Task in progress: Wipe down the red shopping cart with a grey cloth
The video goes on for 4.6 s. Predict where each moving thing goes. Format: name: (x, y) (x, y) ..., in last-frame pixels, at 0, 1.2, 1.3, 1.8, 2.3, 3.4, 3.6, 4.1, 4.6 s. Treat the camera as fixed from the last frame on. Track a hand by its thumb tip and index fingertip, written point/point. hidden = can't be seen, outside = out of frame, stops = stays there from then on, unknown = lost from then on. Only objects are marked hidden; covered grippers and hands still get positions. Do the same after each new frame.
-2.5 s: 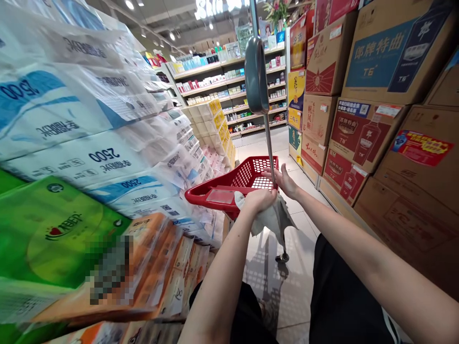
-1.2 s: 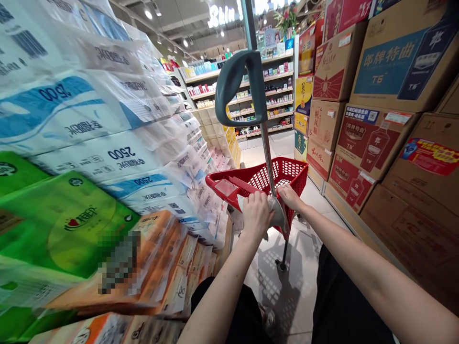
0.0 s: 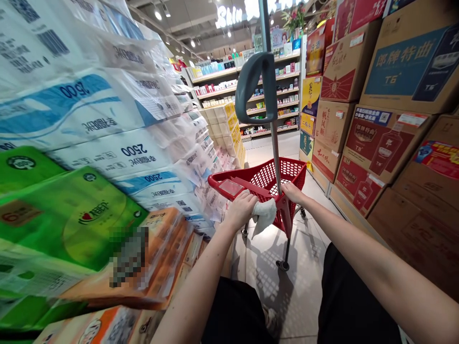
red shopping cart: (260, 186) (259, 192) (259, 192) (253, 194) (255, 197) (261, 193) (259, 194) (258, 190) (260, 185)
grey cloth: (264, 214) (300, 215) (298, 216) (296, 227) (284, 215) (299, 207) (289, 208) (281, 204) (271, 206)
left hand: (257, 210)/(258, 206) (286, 209)/(286, 208) (285, 210)/(284, 208) (268, 208)/(266, 195) (237, 206)/(236, 213) (243, 200)/(239, 209) (243, 200)/(240, 209) (245, 196)/(242, 205) (245, 193)/(242, 203)
right hand: (280, 184)/(281, 195) (303, 174)/(292, 184) (310, 176)/(300, 177) (287, 205)/(287, 202) (278, 186)/(283, 197) (291, 180)/(295, 187) (278, 179)/(282, 190) (268, 178)/(274, 187) (254, 188)/(261, 189)

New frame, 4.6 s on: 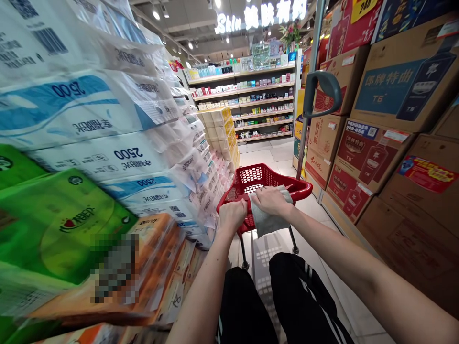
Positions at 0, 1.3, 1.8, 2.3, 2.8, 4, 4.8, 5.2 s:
red shopping cart: (258, 193) (257, 193) (256, 196) (255, 195) (255, 195) (255, 196) (252, 202) (252, 202)
grey cloth: (270, 214) (303, 196) (298, 199) hidden hidden (292, 212) (285, 220) (283, 218)
left hand: (244, 201)/(239, 210) (241, 200)/(236, 210) (239, 202)/(235, 211) (239, 202)/(235, 211) (238, 202)/(234, 211) (238, 201)/(235, 210) (125, 267)/(115, 259) (121, 278)/(114, 268)
right hand: (253, 196)/(259, 197) (294, 179)/(295, 181) (299, 177)/(297, 176) unknown

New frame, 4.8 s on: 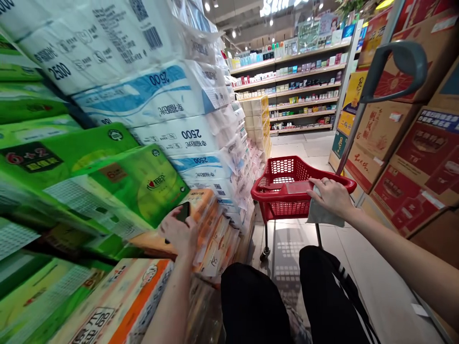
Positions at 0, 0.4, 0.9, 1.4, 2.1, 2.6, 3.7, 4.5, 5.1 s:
red shopping cart: (290, 187) (290, 187) (292, 186) (295, 185) (297, 186) (301, 184) (304, 179) (302, 181) (301, 185)
grey cloth: (324, 209) (323, 208) (330, 203) (316, 201) (296, 197) (323, 205) (313, 187) (320, 194) (317, 201)
left hand: (188, 219)/(182, 211) (185, 226)/(180, 218) (271, 190)/(272, 193) (273, 190)/(273, 195) (277, 192)/(276, 197) (282, 190)/(281, 195) (294, 190)/(291, 194) (294, 193)/(293, 197) (293, 190)/(291, 200)
right hand: (311, 191)/(312, 178) (311, 191)/(312, 178) (326, 186)/(325, 186) unknown

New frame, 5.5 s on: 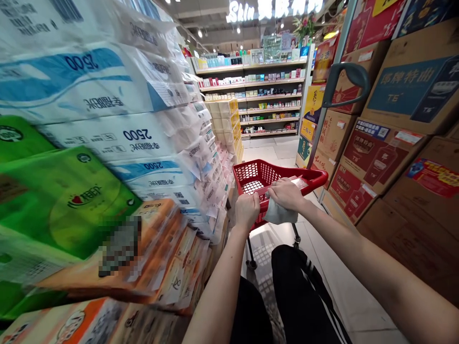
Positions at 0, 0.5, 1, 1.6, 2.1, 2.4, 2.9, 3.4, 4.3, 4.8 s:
red shopping cart: (267, 187) (268, 184) (270, 183) (271, 181) (270, 180) (268, 181) (269, 180) (273, 178) (271, 182) (269, 181)
grey cloth: (280, 209) (273, 202) (268, 210) (267, 204) (271, 204) (270, 202) (268, 193) (291, 199) (310, 184) (313, 180)
left hand: (258, 194)/(258, 205) (253, 186)/(262, 191) (251, 187)/(257, 185) (255, 183)/(259, 179) (257, 177)/(261, 174) (257, 178)/(261, 174) (256, 178)/(264, 175) unknown
right hand: (269, 189)/(273, 193) (272, 195)/(271, 195) (265, 195)/(267, 198) (266, 197)/(266, 193) (266, 185)/(267, 187) (269, 192)/(270, 190) (265, 194)/(269, 190) (288, 190)/(284, 187) (308, 168)/(302, 167) (313, 168)/(305, 166)

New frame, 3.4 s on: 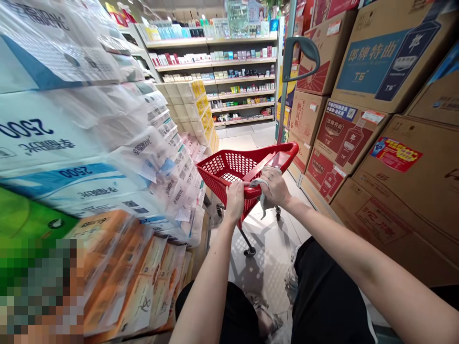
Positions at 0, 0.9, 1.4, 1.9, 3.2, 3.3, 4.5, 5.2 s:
grey cloth: (264, 195) (285, 175) (287, 171) (285, 165) (271, 177) (270, 177) (267, 185) (273, 175)
right hand: (260, 186)/(256, 183) (281, 159)/(275, 157) (286, 158)/(279, 156) (277, 149)/(282, 157) (262, 163)/(261, 164) (262, 163)/(261, 164) (251, 164)/(261, 170) (278, 171)/(276, 159)

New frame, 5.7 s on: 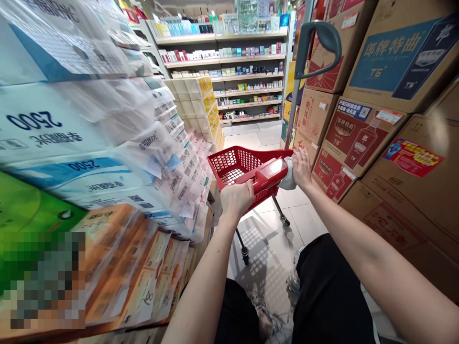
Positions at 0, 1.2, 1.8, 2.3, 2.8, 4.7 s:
red shopping cart: (248, 174) (246, 177) (245, 177) (248, 175) (246, 175) (250, 188)
grey cloth: (288, 175) (265, 187) (267, 188) (261, 203) (271, 199) (307, 150)
left hand: (252, 182)/(245, 192) (235, 179)/(236, 167) (224, 185)/(236, 189) (233, 181)/(242, 177) (250, 181)/(249, 173) (277, 192)/(278, 194)
right hand: (297, 158)/(293, 150) (250, 169)/(256, 174) (248, 183)/(252, 188) (245, 177)/(253, 185) (261, 177)/(265, 185) (306, 117)/(310, 124)

